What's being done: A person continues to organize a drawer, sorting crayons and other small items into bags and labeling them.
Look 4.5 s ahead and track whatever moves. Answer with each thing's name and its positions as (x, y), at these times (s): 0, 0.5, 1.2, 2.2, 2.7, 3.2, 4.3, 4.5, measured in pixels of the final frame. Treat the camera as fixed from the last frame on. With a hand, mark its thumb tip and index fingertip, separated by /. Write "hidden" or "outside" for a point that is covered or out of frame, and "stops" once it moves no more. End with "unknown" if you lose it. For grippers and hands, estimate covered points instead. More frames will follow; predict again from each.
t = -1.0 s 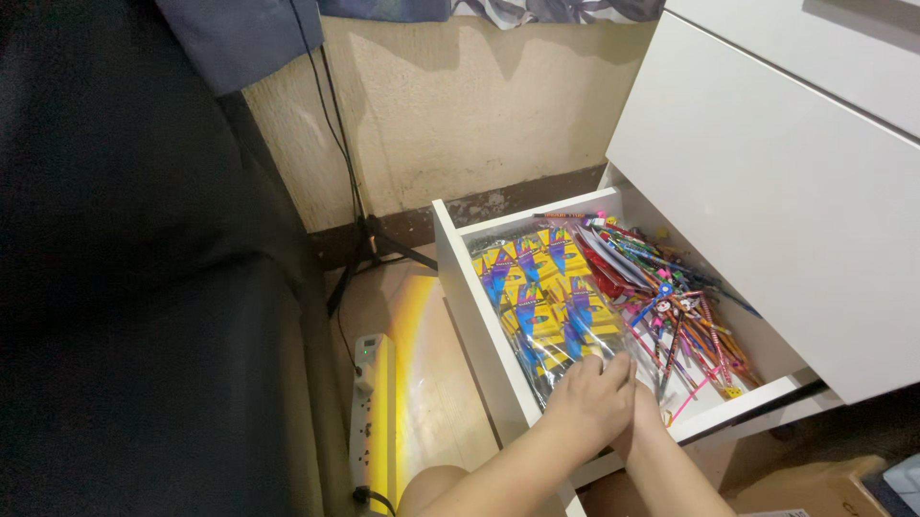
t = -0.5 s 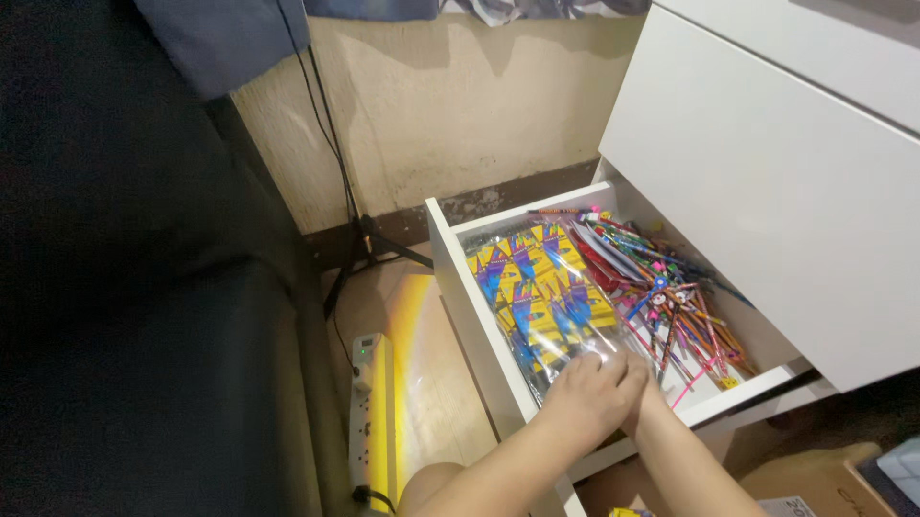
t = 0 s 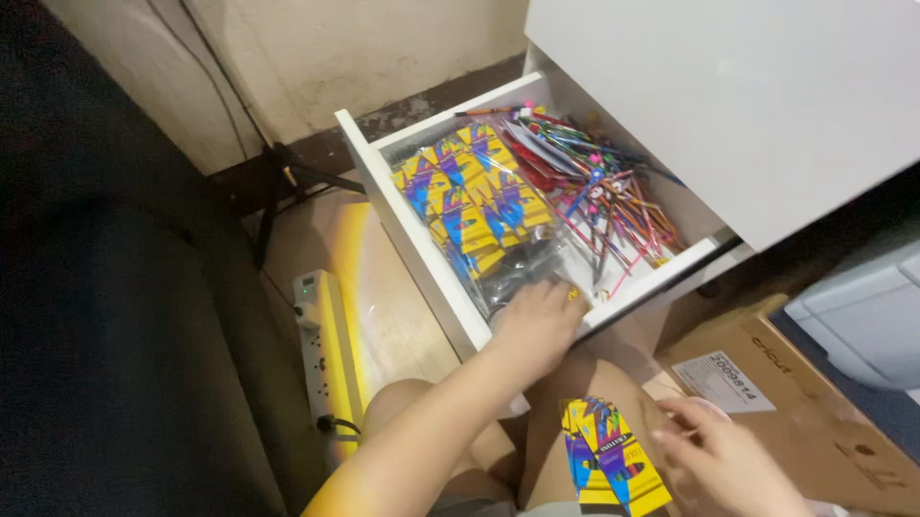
clear plastic bag of crayon boxes: (477, 215) (477, 212) (470, 210) (462, 195) (454, 193) (455, 186) (463, 195) (464, 190)
yellow and blue crayon box: (624, 462) (598, 400) (569, 327) (506, 198) hidden hidden hidden hidden
left hand: (563, 341)/(573, 316) (608, 395)/(603, 381) (536, 295)/(532, 273) (530, 272)/(541, 251) (531, 262)/(508, 211) (506, 257)/(467, 211) (504, 255)/(496, 212) (461, 239)/(450, 205)

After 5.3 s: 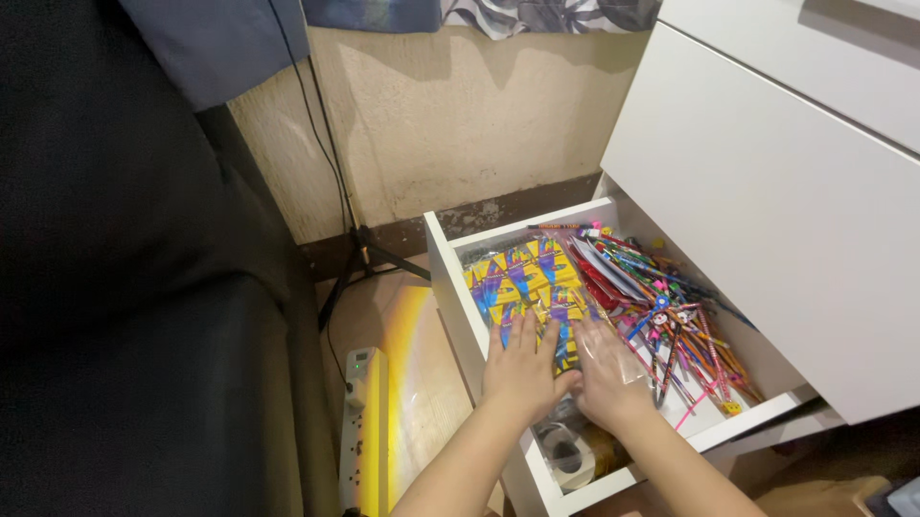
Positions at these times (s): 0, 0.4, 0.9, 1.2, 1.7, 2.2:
clear plastic bag of crayon boxes: (538, 302) (537, 297) (537, 299) (532, 299) (545, 315) (539, 328)
left hand: (582, 376)/(557, 326) (588, 381)/(561, 325) (585, 375)/(555, 322) (586, 374)/(554, 321) (601, 409)/(562, 347) (676, 501)/(650, 458)
right hand: (583, 381)/(578, 334) (581, 390)/(592, 337) (571, 376)/(563, 337) (574, 374)/(565, 338) outside outside

